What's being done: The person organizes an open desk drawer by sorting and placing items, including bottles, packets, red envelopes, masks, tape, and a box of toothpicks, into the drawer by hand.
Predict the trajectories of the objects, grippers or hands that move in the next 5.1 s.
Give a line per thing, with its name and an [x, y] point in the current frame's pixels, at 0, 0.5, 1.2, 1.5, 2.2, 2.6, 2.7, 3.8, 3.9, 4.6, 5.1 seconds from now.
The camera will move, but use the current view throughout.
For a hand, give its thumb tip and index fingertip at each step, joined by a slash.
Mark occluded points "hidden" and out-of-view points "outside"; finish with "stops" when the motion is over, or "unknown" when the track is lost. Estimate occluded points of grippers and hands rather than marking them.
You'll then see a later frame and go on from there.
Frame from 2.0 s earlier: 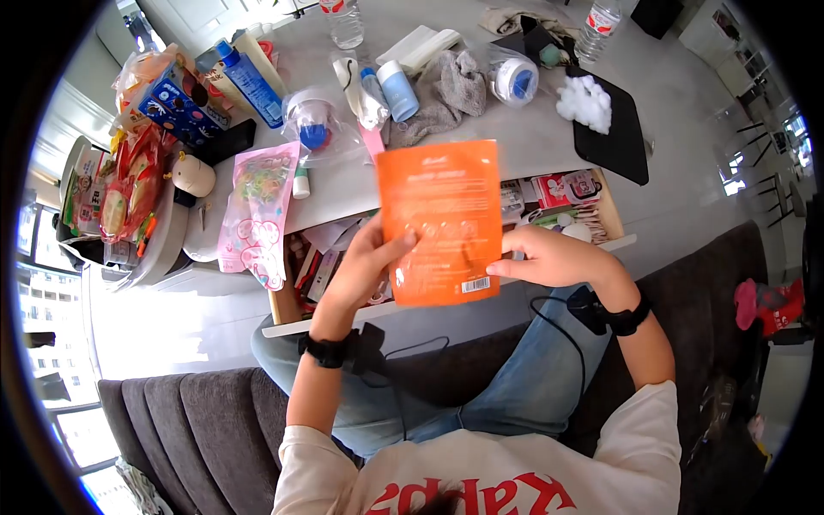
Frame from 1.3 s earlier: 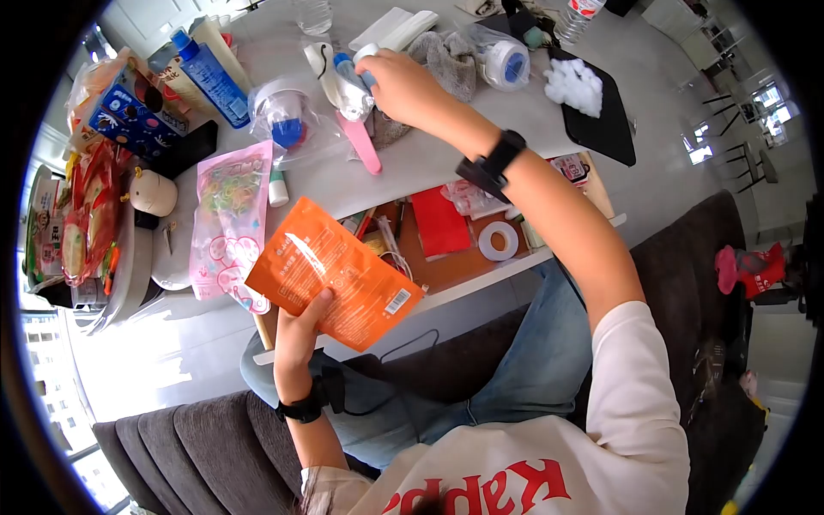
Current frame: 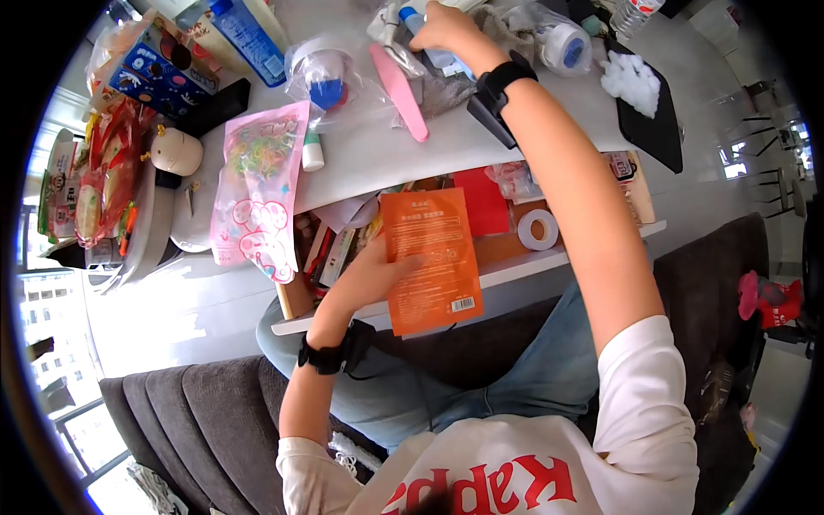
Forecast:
orange packet: [431, 261] [481, 206] [491, 205] stops
bunch of blue bottles and white tube: [435, 48] [503, 27] [675, 190] [682, 283] [664, 297] [633, 270] [629, 268] [611, 260] [609, 257] [596, 253] [587, 251]
left hand: [425, 258]/[420, 238] [454, 185]/[451, 167] [449, 197]/[444, 172] [456, 244]/[453, 231] [442, 268]/[451, 238] [443, 268]/[451, 234] [443, 268]/[452, 234] [447, 203]/[448, 178] [444, 202]/[440, 178] [431, 208]/[428, 174] [439, 203]/[439, 176]
right hand: [419, 35]/[433, 13] outside [678, 198]/[635, 127] [675, 276]/[630, 201] [662, 291]/[618, 228] [633, 270]/[591, 215] [629, 267]/[590, 215] [614, 257]/[577, 210] [612, 253]/[577, 210] [597, 250]/[565, 207] [585, 252]/[555, 215]

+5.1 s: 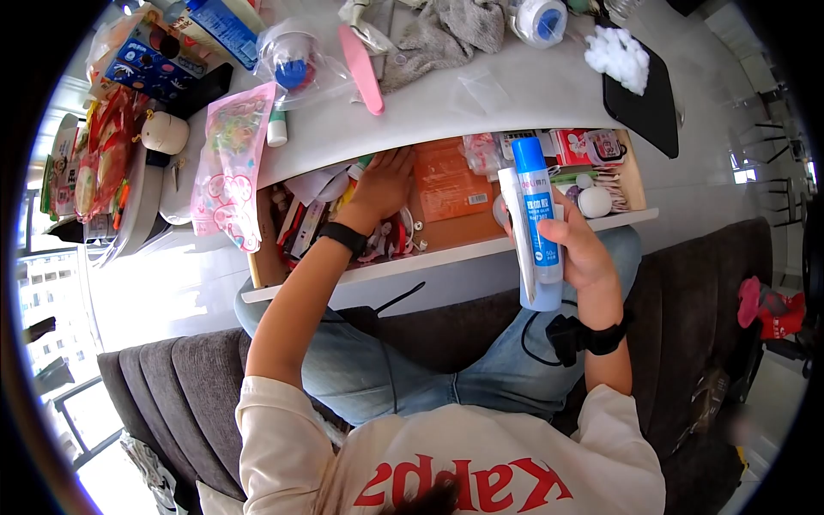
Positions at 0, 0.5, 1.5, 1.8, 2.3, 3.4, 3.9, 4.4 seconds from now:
bunch of blue bottles and white tube: [536, 224] [541, 231] [552, 244] [540, 254] [523, 315] [454, 350] [468, 354] [464, 356]
white masks in clear wrapper: [366, 23] [366, 23] outside [435, 75] [467, 275] [419, 255] [424, 261] [411, 297]
left hand: [409, 179]/[411, 151] [401, 183]/[394, 157] outside [437, 98]/[434, 90] [451, 278]/[443, 301] [391, 297]/[383, 277] [390, 300]/[387, 282] [376, 315]/[402, 320]
right hand: [540, 226]/[514, 188] [547, 231]/[520, 193] [569, 256]/[524, 210] [553, 267]/[513, 221] [538, 323]/[500, 265] [433, 363]/[429, 302] [456, 380]/[440, 303] [458, 385]/[441, 339]

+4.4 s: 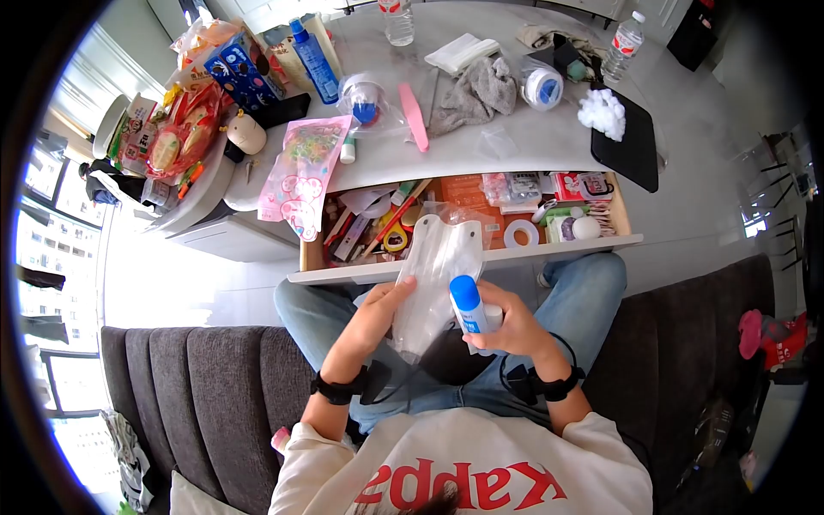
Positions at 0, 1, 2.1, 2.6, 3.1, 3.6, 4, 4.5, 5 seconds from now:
bunch of blue bottles and white tube: [474, 313] [442, 331] [486, 269] [487, 289] [507, 228] [497, 231] [460, 218] hidden hidden
white masks in clear wrapper: [436, 277] [411, 267] [447, 304] [462, 340] [454, 294] [460, 245] [450, 239] [379, 252] [391, 258]
left hand: [410, 279]/[428, 292] [378, 283]/[382, 281] [439, 297]/[455, 286] [452, 306]/[466, 299] [438, 300]/[442, 301] [441, 281]/[455, 267] [437, 277]/[451, 260] [388, 287]/[396, 267] [394, 291]/[404, 272]
right hand: [468, 338]/[457, 299] [436, 357]/[416, 319] [481, 268]/[474, 217] [470, 318]/[470, 240] [487, 254]/[487, 202] [510, 239]/[493, 215] [439, 210]/[446, 199] [461, 196]/[454, 173] [449, 201]/[435, 188]

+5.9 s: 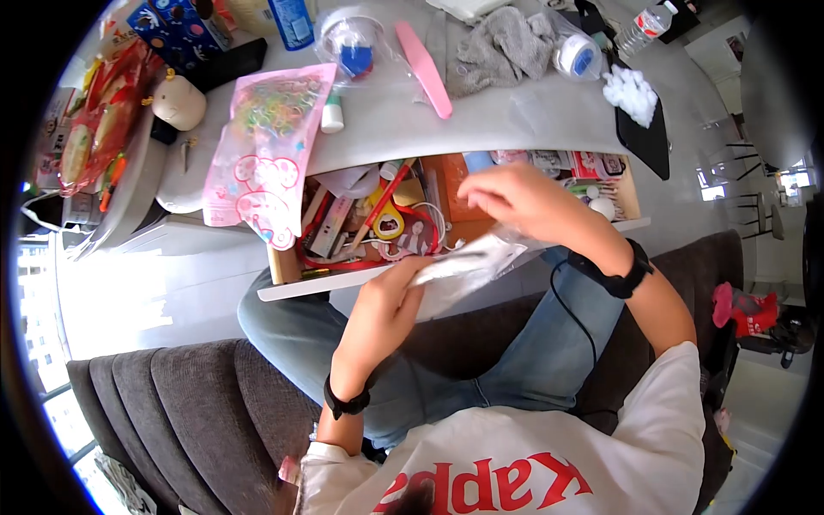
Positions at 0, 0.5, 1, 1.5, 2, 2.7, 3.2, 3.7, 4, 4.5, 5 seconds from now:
white masks in clear wrapper: [466, 270] [382, 275] [363, 266] [467, 264] [571, 267] [571, 267] [566, 253] [480, 267] [522, 222] [522, 245] [454, 257]
tape roll in clear bag: [353, 46] [345, 41] outside [556, 203] [596, 287] [575, 293] [571, 280] [584, 222] [537, 208] [548, 204] [546, 208]
left hand: [420, 288]/[427, 264] [346, 289]/[349, 276] [338, 271]/[313, 229] [457, 274]/[453, 216] [592, 326]/[590, 263] [585, 333]/[590, 276] [579, 324]/[580, 262] [486, 291]/[473, 228] [525, 246]/[527, 195] [539, 236]/[522, 222] [465, 231]/[453, 210]
right hand: [474, 194]/[470, 189] [354, 57]/[350, 3] [424, 13]/outside [607, 188]/[573, 177] [639, 278]/[598, 222] [609, 271]/[559, 226] [589, 278]/[553, 228] [596, 240]/[602, 189] [555, 217]/[564, 185] [558, 219]/[561, 188] [546, 235]/[553, 238]

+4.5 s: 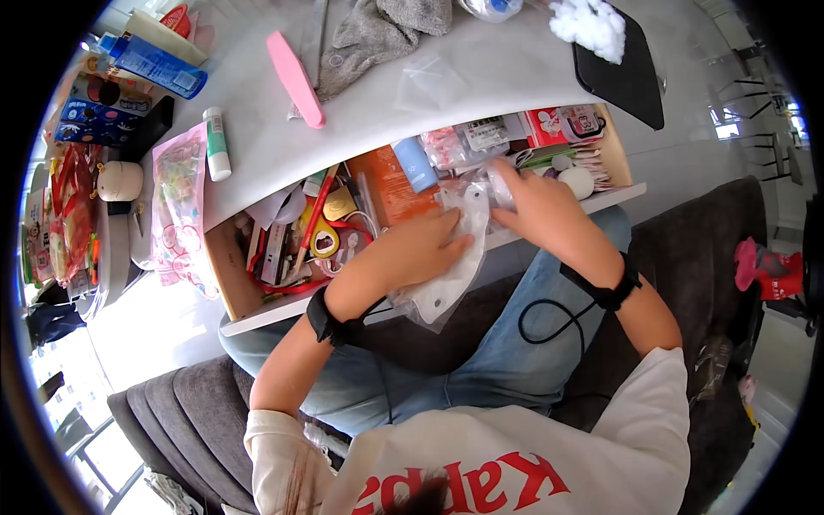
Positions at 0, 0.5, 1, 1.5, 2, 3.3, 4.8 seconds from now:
white masks in clear wrapper: [451, 251] [343, 291] [326, 312] [301, 296] [308, 287] [404, 250] [428, 407]
tape roll in clear bag: [492, 6] [492, 6] [492, 6] outside [417, 221] [455, 214] [453, 210]
left hand: [467, 240]/[454, 220] [344, 265]/[341, 236] [317, 294]/[314, 251] [294, 291]/[286, 246] [297, 271]/[295, 235] [422, 242]/[419, 231] [385, 402]/[403, 385]
right hand: [504, 207]/[502, 167] [482, 234]/[496, 233] [507, 138]/[512, 112] [487, 2]/outside [438, 248]/[407, 189] [463, 224]/[453, 203] [433, 376]/[424, 376]

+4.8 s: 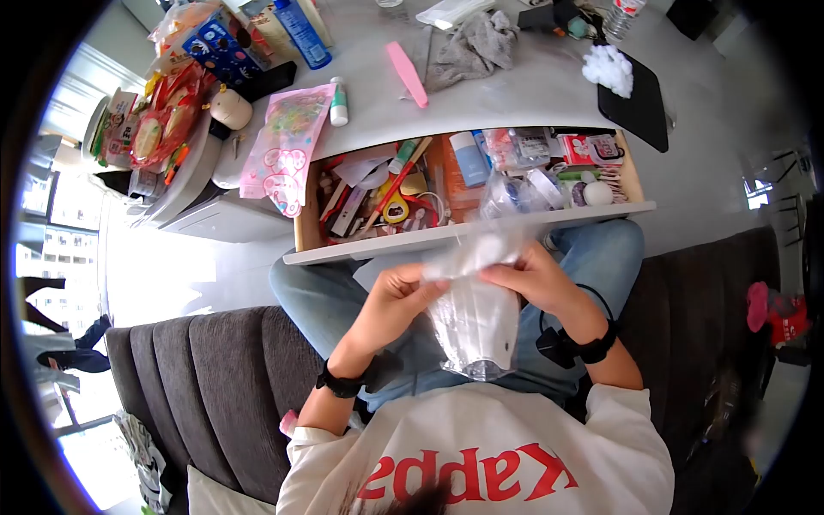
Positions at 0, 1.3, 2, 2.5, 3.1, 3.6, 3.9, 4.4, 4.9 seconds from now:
white masks in clear wrapper: [474, 303] [488, 271] [543, 231] [566, 221] [568, 230] [636, 175] [651, 178] [629, 177] [619, 168]
left hand: [441, 284]/[457, 276] [453, 262]/[464, 252] [520, 242]/[520, 203] [539, 228]/[556, 213] [556, 231]/[557, 221] [602, 194]/[608, 176] [575, 194]/[581, 184] [559, 198]/[565, 190] [554, 195]/[563, 187]
right hand: [483, 274]/[474, 276] [517, 259]/[499, 255] [558, 235]/[546, 213] [578, 232]/[573, 213] [575, 230]/[565, 215] [659, 173]/[658, 170] [667, 164]/[664, 161] [635, 159]/[635, 157] [616, 177]/[624, 160]

